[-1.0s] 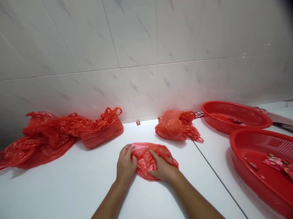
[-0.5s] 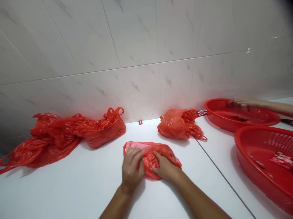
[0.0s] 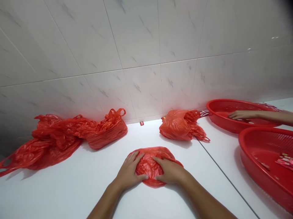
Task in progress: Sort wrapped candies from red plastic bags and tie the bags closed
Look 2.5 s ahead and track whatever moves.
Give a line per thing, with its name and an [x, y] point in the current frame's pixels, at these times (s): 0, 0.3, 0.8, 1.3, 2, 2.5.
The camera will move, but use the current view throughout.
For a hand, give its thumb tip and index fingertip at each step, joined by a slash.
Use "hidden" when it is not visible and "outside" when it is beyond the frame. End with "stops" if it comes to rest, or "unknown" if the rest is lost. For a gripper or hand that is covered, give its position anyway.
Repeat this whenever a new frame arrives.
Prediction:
left hand: [144, 177]/[143, 153] [144, 180]/[145, 155] [142, 173]/[141, 162] [137, 163]/[136, 166] [143, 183]/[145, 157] [142, 180]/[143, 156]

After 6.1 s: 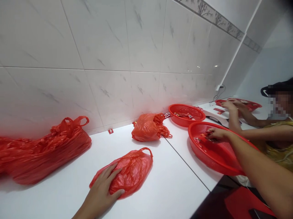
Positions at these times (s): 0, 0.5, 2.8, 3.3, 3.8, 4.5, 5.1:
red plastic bag: [128, 172] [128, 173] [127, 170] [127, 170] [128, 171] [126, 179] [127, 181]
handful of wrapped candies: [207, 136] hidden [199, 147] [200, 137] [184, 142] [140, 154] [143, 158]
left hand: [118, 187]/[120, 169] [118, 188]/[120, 169] [119, 184]/[120, 167] [119, 184]/[120, 166] [119, 186]/[120, 168] [119, 193]/[122, 171] [121, 190]/[121, 171]

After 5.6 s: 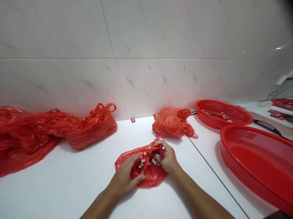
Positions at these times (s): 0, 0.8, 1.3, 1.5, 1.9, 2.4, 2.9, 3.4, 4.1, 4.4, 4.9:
red plastic bag: [143, 168] [144, 171] [145, 170] [143, 171] [145, 170] [146, 170] [143, 172] [144, 169] [142, 162] [149, 168] [145, 154]
handful of wrapped candies: [153, 155] [150, 160] [156, 157] [151, 164] [152, 165] [155, 167] [148, 169] [150, 168] hidden hidden hidden
left hand: [142, 175]/[142, 156] [136, 162]/[139, 158] [137, 162]/[138, 158] [134, 163]/[136, 153] [132, 165]/[141, 158] [134, 166]/[141, 159] [131, 163]/[132, 150] [122, 160]/[121, 162] [97, 153]/[96, 140] [147, 192]/[134, 146] [140, 143]/[139, 136]
right hand: [153, 154]/[155, 147] [152, 150]/[153, 148] [163, 145]/[164, 141] [149, 165]/[144, 157] [154, 154]/[152, 138] [162, 163]/[153, 159] [157, 172]/[144, 153] [166, 152]/[172, 151] [178, 145]/[176, 127] [161, 151]/[167, 130] [147, 126]/[146, 111]

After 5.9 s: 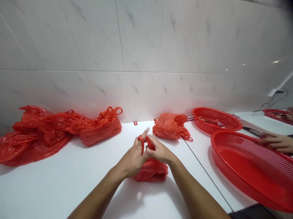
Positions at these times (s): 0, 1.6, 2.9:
red plastic bag: [151, 167] [153, 165] [144, 149]
left hand: [152, 148]/[149, 131] [154, 163]/[152, 147] [141, 148]/[136, 144]
right hand: [144, 151]/[140, 138] [154, 148]/[151, 158] unknown

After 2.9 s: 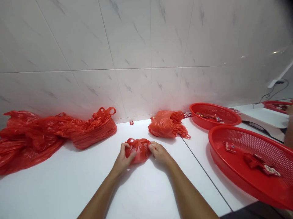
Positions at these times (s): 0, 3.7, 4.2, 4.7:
red bag stuffed with spare bags: [94, 131] [110, 148] [118, 154] [106, 137]
red plastic bag: hidden [136, 152] [126, 119] [86, 92]
left hand: [134, 149]/[130, 145] [134, 153]/[136, 146] [117, 103]/[114, 108] [49, 73]/[42, 81]

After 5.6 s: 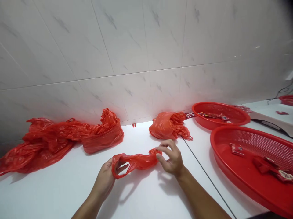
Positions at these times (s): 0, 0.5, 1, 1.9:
red plastic bag: [136, 162] [145, 160] [151, 155] [147, 161]
left hand: [122, 155]/[127, 157] [118, 151]/[119, 150] [136, 163]/[144, 156] [138, 174]/[144, 156]
right hand: [158, 155]/[156, 149] [154, 173]/[151, 156] [158, 158]/[159, 161] [157, 163]/[160, 168]

